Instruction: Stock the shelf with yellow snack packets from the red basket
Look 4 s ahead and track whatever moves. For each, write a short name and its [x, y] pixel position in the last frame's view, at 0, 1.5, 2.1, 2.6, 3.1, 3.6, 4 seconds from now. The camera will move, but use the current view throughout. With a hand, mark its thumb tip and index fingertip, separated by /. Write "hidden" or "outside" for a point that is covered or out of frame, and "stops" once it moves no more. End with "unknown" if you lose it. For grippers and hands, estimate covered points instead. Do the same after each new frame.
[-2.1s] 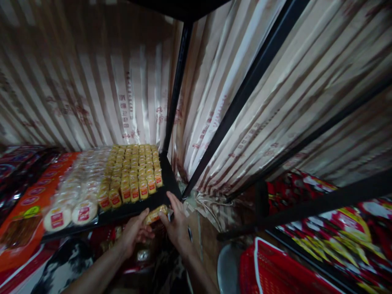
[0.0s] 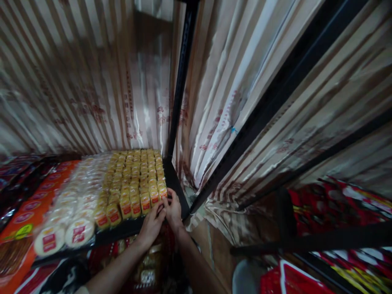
yellow snack packet with red label: hidden hidden hidden hidden [146, 250] [151, 244] [157, 202]
left hand: [164, 209]/[164, 202] [108, 271]/[115, 271] [114, 263]/[121, 259] [128, 248]/[131, 249] [140, 248]/[145, 256] [150, 241]/[151, 222] [158, 201]/[155, 192]

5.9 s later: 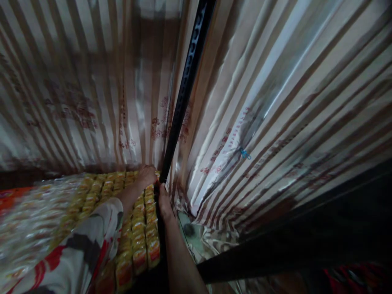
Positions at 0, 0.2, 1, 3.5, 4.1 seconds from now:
yellow snack packet with red label: [157, 178] [157, 178] [158, 179] [152, 189] [152, 189]

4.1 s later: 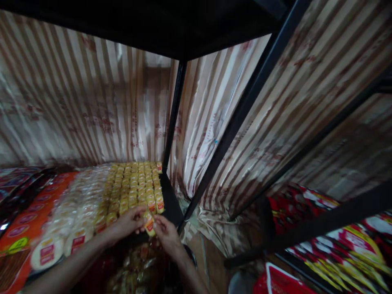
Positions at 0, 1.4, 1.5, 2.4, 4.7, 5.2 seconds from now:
yellow snack packet with red label: [149, 223] [163, 166] [162, 167] [161, 170] stops
left hand: [151, 220]/[151, 211] [161, 166]/[164, 163] [160, 166]/[163, 163] [159, 166]/[162, 166] unknown
right hand: [153, 224]/[149, 220] [165, 172]/[163, 170] [164, 173]/[163, 171] [162, 173]/[160, 173] unknown

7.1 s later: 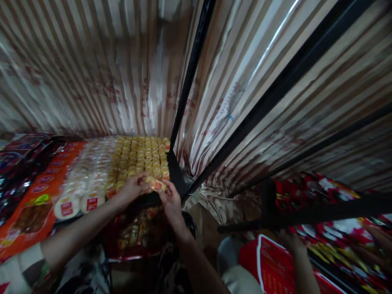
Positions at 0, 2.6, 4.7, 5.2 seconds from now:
yellow snack packet with red label: [156, 185] [168, 148] stops
left hand: [154, 184]/[152, 174] [178, 171]/[184, 167] unknown

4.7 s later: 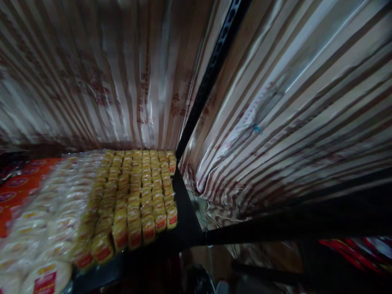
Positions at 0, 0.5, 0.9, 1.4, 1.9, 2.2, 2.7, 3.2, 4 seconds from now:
yellow snack packet with red label: hidden hidden hidden outside [161, 266] [178, 200] [179, 176] [177, 175] [176, 175]

